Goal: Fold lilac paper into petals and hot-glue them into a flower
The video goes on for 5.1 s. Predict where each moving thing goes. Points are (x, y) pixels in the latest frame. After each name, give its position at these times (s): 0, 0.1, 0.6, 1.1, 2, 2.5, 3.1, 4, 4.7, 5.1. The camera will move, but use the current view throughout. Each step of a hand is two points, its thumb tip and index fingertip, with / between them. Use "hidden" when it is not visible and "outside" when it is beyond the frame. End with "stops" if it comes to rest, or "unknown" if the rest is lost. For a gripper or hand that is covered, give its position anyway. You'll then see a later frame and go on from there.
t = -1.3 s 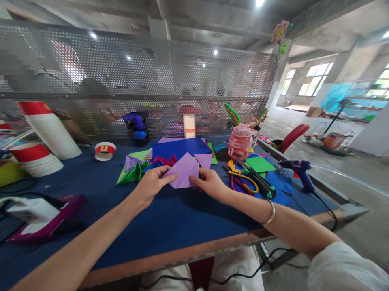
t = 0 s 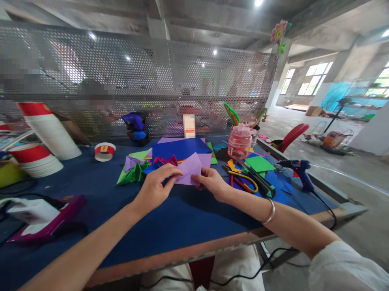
lilac paper petal: (188, 169) (189, 169) (188, 170) (186, 178) (186, 179) (180, 184) (180, 182) (177, 181) (181, 185) (186, 182)
left hand: (178, 175)/(183, 175) (179, 177)/(186, 173) (177, 177)/(183, 172) (178, 177)/(181, 171) (182, 179)/(184, 176) (186, 182)/(187, 181) (178, 180)/(184, 173) (183, 180)/(182, 175) (184, 189)/(189, 183) (184, 186)/(191, 179)
right hand: (191, 177)/(193, 178) (191, 177)/(192, 177) (192, 179)/(189, 178) (194, 184)/(185, 180) (188, 186)/(187, 189) (188, 182)/(191, 187) (189, 186)/(196, 191) (187, 185)/(189, 185) (186, 187)/(185, 179) (189, 185)/(188, 177)

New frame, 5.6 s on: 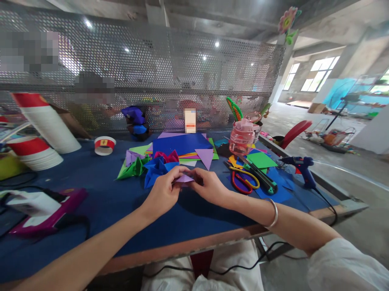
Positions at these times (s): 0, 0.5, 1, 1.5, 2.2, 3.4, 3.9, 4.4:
lilac paper petal: (184, 179) (189, 173) (189, 173) (188, 174) (184, 180) (182, 172) (184, 170) (168, 150)
left hand: (181, 182)/(191, 172) (186, 178)/(182, 191) (186, 178)/(178, 194) (187, 178)/(188, 182) (182, 179)/(189, 183) (182, 173)/(180, 184) (180, 172)/(177, 184) (164, 156)/(162, 168)
right hand: (189, 183)/(187, 180) (192, 176)/(194, 182) (192, 176)/(194, 180) (192, 178)/(191, 180) (187, 187)/(190, 191) (190, 179)/(195, 187) (192, 176)/(199, 184) (204, 162)/(204, 157)

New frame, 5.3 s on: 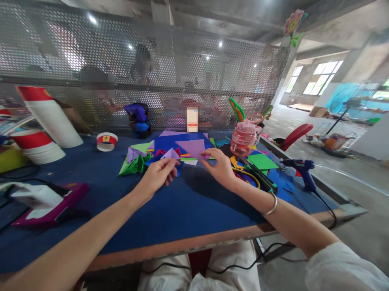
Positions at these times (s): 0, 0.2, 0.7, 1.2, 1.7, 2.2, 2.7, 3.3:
creased lilac paper sheet: (194, 148) (184, 164) (181, 171) (188, 185) (182, 184) (192, 188) (195, 190) (190, 197)
left hand: (179, 159)/(179, 166) (165, 146)/(179, 156) (185, 163)/(188, 165) (188, 192)/(197, 165) (181, 176)/(186, 171) (178, 189)/(194, 179) (180, 203)/(198, 190) (168, 224)/(191, 205)
right hand: (203, 160)/(200, 157) (202, 166)/(198, 166) (201, 173)/(190, 177) (199, 175)/(195, 184) (194, 183)/(189, 181) (200, 199)/(203, 201) (199, 201)/(200, 204) (200, 214)/(202, 215)

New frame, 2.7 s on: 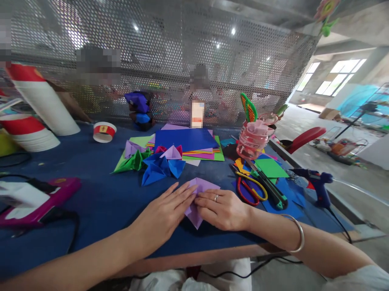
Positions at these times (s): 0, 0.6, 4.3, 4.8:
creased lilac paper sheet: (197, 200) (191, 216) (188, 204) (187, 207)
left hand: (179, 210)/(200, 197) (164, 234)/(191, 217) (174, 229)/(193, 222) unknown
right hand: (200, 212)/(201, 213) (200, 229)/(203, 228) (193, 198)/(195, 201) (193, 198)/(195, 202)

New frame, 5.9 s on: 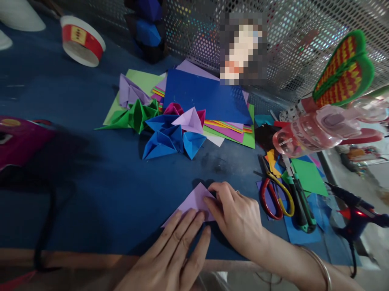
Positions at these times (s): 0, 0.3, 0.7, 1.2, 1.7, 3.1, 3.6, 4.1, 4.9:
left hand: (206, 279)/(210, 232) (204, 277)/(212, 233) (210, 286)/(211, 232) (204, 274)/(208, 232) (210, 284)/(209, 233) (206, 275)/(202, 236) unknown
right hand: (210, 196)/(210, 193) (209, 196)/(210, 193) (207, 200)/(216, 180) (226, 206)/(230, 182) (224, 248)/(208, 225) (227, 252)/(209, 225) (227, 248)/(209, 224) (220, 249)/(202, 222) (221, 251)/(209, 224)

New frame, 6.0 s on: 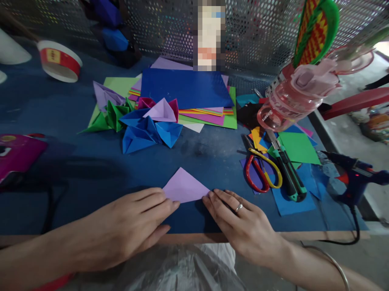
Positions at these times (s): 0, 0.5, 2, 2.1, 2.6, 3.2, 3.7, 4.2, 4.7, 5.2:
creased lilac paper sheet: (183, 188) (179, 190) (181, 186) (181, 185) (183, 186) (184, 187) (181, 188) (171, 195) (167, 192) (179, 193)
left hand: (168, 221)/(184, 216) (139, 222)/(158, 218) (166, 246)/(188, 222) (167, 247)/(190, 222) (169, 246)/(192, 220) (167, 244)/(190, 221) (166, 248)/(187, 224) (150, 178)/(167, 156) (165, 176)/(181, 158) (164, 178)/(180, 167)
right hand: (221, 219)/(205, 201) (222, 218)/(205, 201) (202, 211)/(201, 208) (205, 210)/(203, 207) (219, 208)/(208, 199) (233, 208)/(217, 199) (241, 202)/(221, 198) (178, 201)/(179, 160) (193, 191)/(179, 198) (207, 201)/(200, 195)

